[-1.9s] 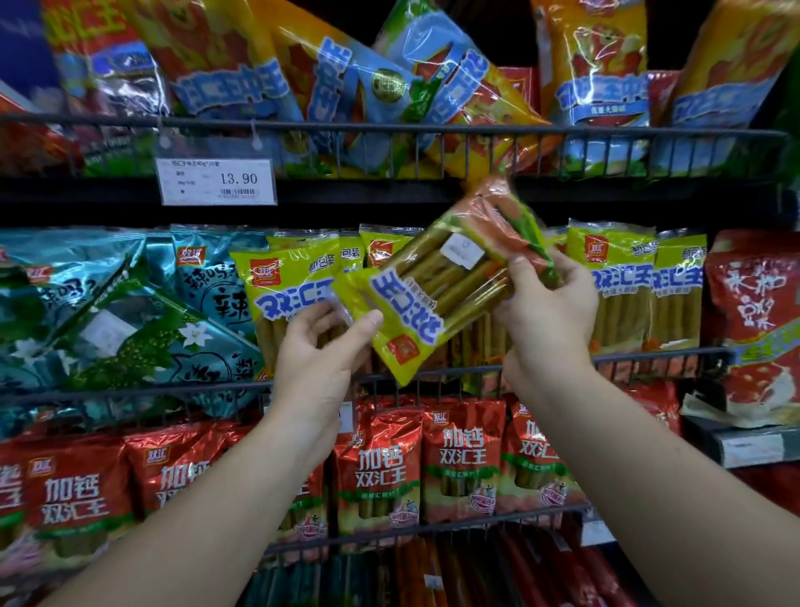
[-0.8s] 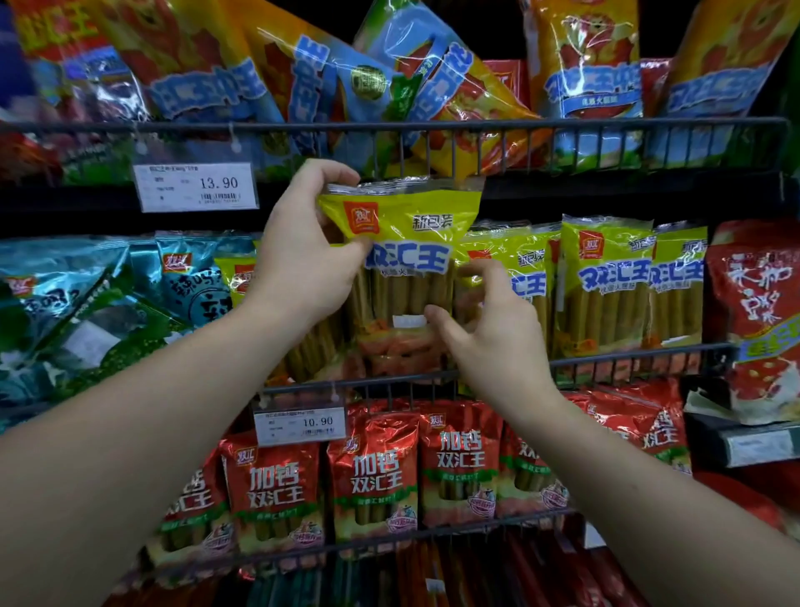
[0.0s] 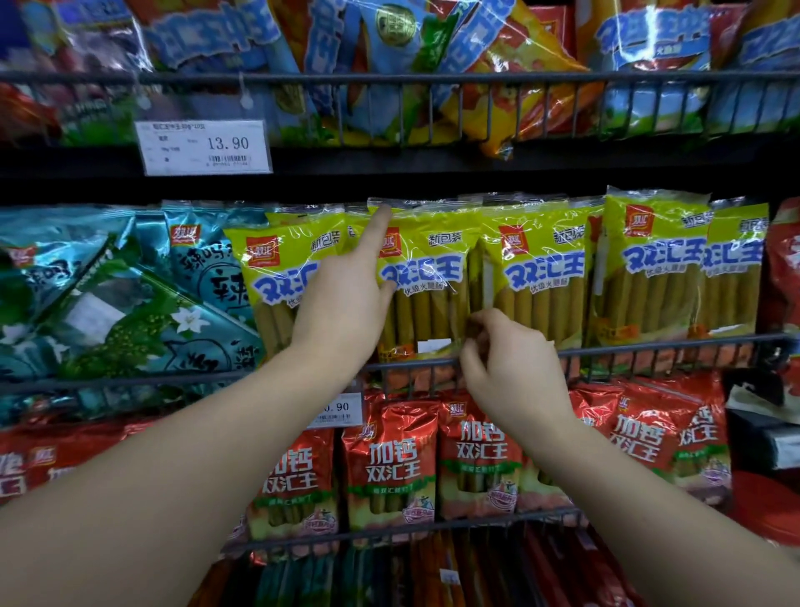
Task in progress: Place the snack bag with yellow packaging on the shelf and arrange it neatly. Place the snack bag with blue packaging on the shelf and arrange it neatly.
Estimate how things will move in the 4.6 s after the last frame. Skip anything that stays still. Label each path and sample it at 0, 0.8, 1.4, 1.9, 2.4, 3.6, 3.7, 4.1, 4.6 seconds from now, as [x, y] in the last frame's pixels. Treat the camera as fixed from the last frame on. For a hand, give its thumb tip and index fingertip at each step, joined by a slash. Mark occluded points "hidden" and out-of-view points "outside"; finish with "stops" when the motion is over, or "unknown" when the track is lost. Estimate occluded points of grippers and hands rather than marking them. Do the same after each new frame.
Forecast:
yellow sausage pack: [422, 288] [443, 288] stops
yellow sausage pack: [282, 288] [294, 292] [319, 282] [325, 281] [315, 299] stops
teal and green sausage pack: [138, 332] [138, 332] [138, 332] [138, 332] [155, 325] [78, 291] [87, 284] [191, 269] [226, 273]
left hand: [392, 277]/[380, 192] [279, 336]/[249, 256] [305, 334]/[285, 246] [297, 334]/[281, 253] [146, 379]/[131, 303] outside outside/[1, 309] [116, 327]/[99, 324] [156, 333]/[133, 278]
right hand: [470, 335]/[470, 314] [319, 321]/[307, 252] [322, 325]/[319, 252] [336, 332]/[336, 255] [219, 395]/[195, 323] [156, 318]/[227, 245] [132, 309]/[220, 257] [234, 260]/[265, 224] [239, 247]/[238, 194]

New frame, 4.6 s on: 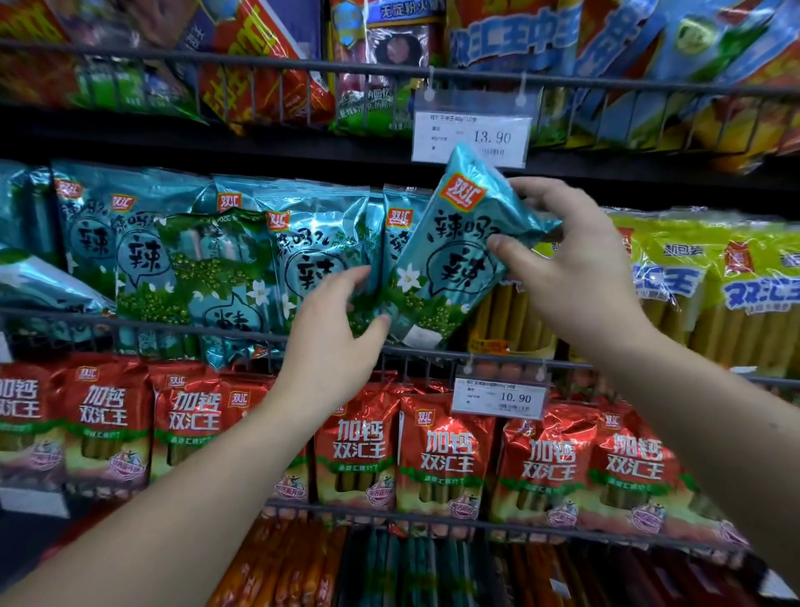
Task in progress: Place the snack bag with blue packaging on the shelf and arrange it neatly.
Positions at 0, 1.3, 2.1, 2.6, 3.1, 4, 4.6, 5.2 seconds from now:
teal and green sausage pack: [456, 257] [392, 281] [303, 172] stops
teal and green sausage pack: [219, 285] [219, 285] [210, 289] [193, 236] [235, 191] [199, 220] [228, 256] [234, 263]
left hand: [389, 304]/[369, 252] [263, 329]/[252, 314] [188, 311]/[177, 273] [200, 299]/[192, 271] [175, 258]/[188, 257] [158, 167]/[134, 130] [234, 223]/[229, 210] [226, 225]/[216, 208]
right hand: [492, 234]/[502, 184] [385, 319]/[388, 257] [183, 275]/[191, 196] [171, 228]/[186, 167] [254, 182]/[303, 175] [249, 298]/[285, 287] [241, 284]/[260, 249] [235, 179]/[269, 206]

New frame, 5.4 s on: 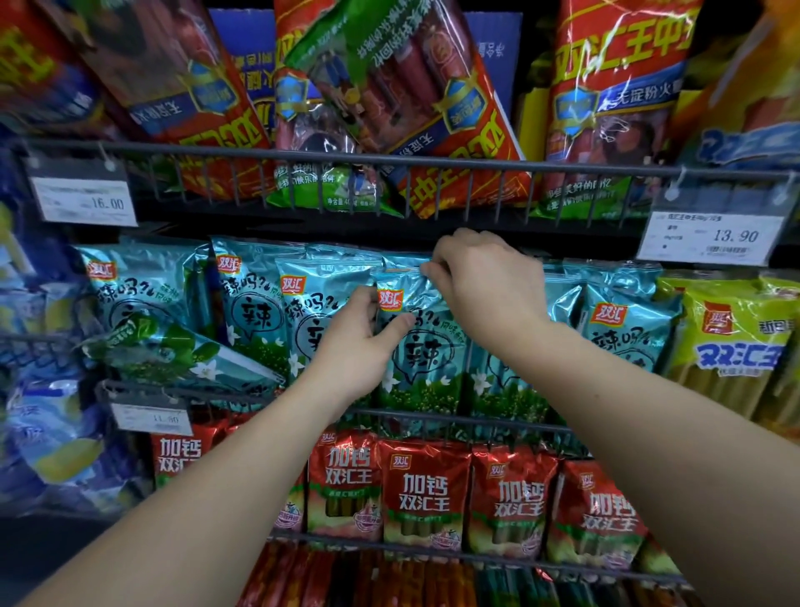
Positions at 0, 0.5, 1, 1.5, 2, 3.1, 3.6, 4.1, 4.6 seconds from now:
teal and green sausage pack: [622, 332] [622, 332] [622, 332] [627, 364] [620, 356] [603, 356] stops
teal and green sausage pack: [178, 357] [178, 357] [178, 357] [178, 357] [178, 357] [178, 357] [180, 354] [180, 345] [218, 324]
left hand: [414, 309]/[382, 283] [414, 379]/[411, 308] [409, 400]/[402, 327] [445, 406]/[439, 327] [539, 397]/[548, 327] [270, 403]/[223, 391] [223, 362]/[140, 354] [214, 367]/[164, 323] [144, 327]/[192, 326]
right hand: [427, 252]/[441, 258] [439, 255]/[455, 259] [460, 289]/[463, 265] [588, 422]/[619, 359] [558, 399]/[597, 322] [422, 384]/[432, 321] [278, 364]/[278, 295] [194, 331]/[202, 308] [228, 316]/[255, 308]

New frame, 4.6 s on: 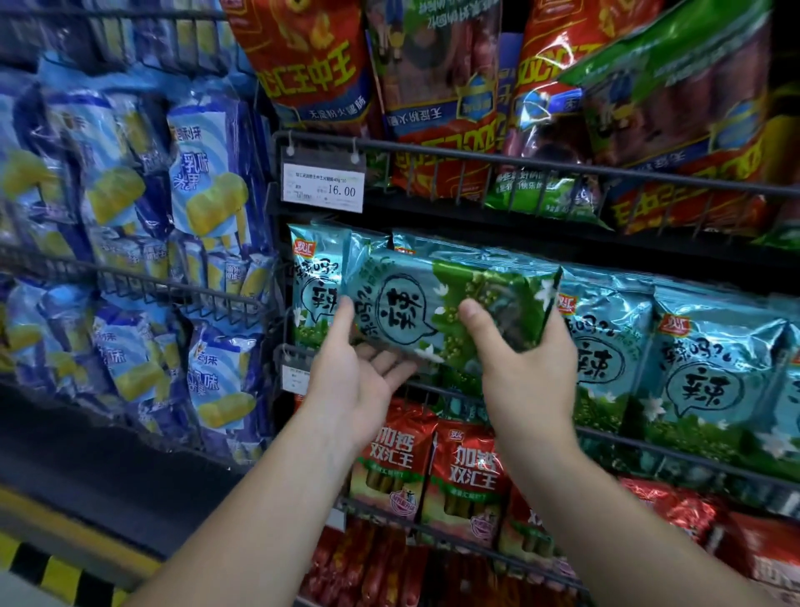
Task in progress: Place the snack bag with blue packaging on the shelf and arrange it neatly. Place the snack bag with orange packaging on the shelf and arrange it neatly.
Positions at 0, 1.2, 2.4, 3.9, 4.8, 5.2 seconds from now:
teal and green sausage pack: [448, 307] [413, 309] [418, 311] [407, 309] stops
red and green sausage pack: [435, 94] [435, 94] [435, 94] [435, 94] [432, 46] outside
left hand: [356, 301]/[379, 307] [404, 234]/[400, 229] [446, 325]/[428, 263] [332, 107]/[306, 119] outside outside
right hand: [466, 300]/[484, 296] [428, 353]/[438, 350] [456, 364]/[471, 280] outside outside outside

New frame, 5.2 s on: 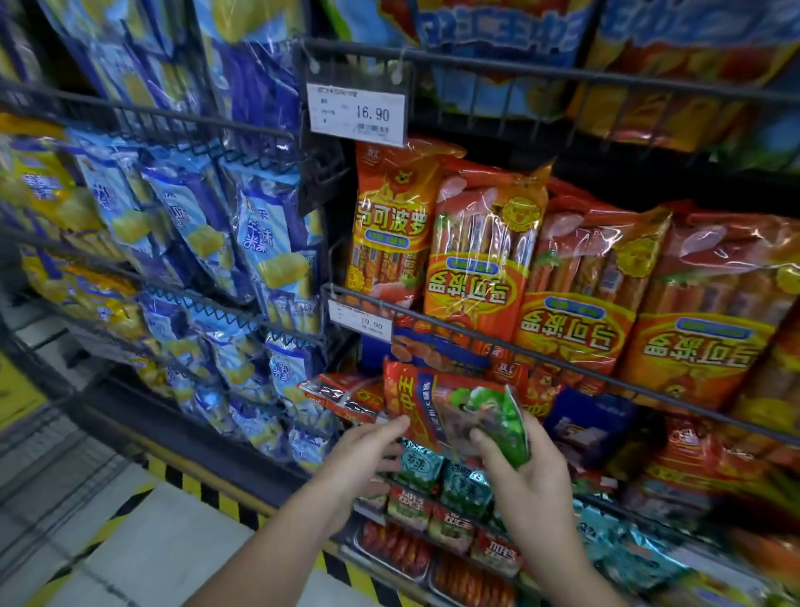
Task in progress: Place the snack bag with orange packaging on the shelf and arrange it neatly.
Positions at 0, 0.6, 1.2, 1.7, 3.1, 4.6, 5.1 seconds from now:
red and green sausage pack: [452, 413] [475, 439] [443, 400] [447, 376] stops
red and green sausage pack: [344, 395] [344, 395] [344, 395] [344, 395] [365, 357] [382, 353] [378, 356]
red and green sausage pack: [558, 465] [558, 465] [558, 465] [558, 465] [558, 465] [603, 426] [641, 472]
left hand: [411, 415]/[403, 430] [428, 415]/[418, 395] [425, 390]/[427, 365] [432, 348]/[418, 346] [381, 403]/[382, 378] [399, 382]/[371, 335] [428, 450]/[408, 394]
right hand: [473, 432]/[484, 402] [501, 478]/[513, 464] [428, 417]/[444, 419] [424, 396]/[445, 384] [510, 486]/[528, 468] [547, 424]/[631, 419] [590, 454]/[696, 479]

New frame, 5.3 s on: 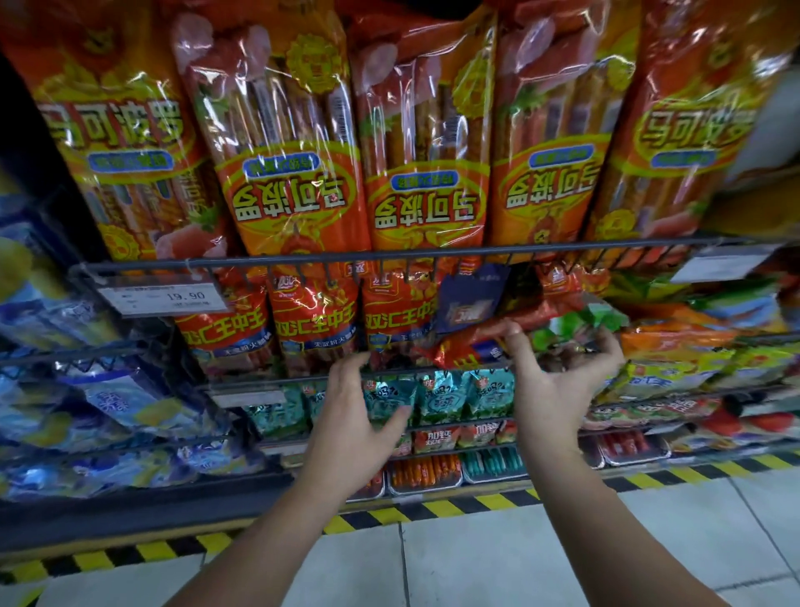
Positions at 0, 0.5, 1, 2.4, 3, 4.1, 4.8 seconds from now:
red and green sausage pack: [525, 335] [494, 343] [507, 329] [483, 302] [483, 312] stops
left hand: [410, 399]/[368, 344] [469, 369]/[451, 328] [495, 335]/[465, 287] [462, 300]/[453, 325] [474, 346]/[475, 361] [684, 352]/[649, 302] [700, 350]/[651, 316]
right hand: [513, 323]/[591, 321] [524, 324]/[491, 333] [515, 318]/[465, 324] [487, 345]/[497, 324] [516, 377]/[516, 342] [691, 340]/[696, 301] [672, 335]/[663, 298]

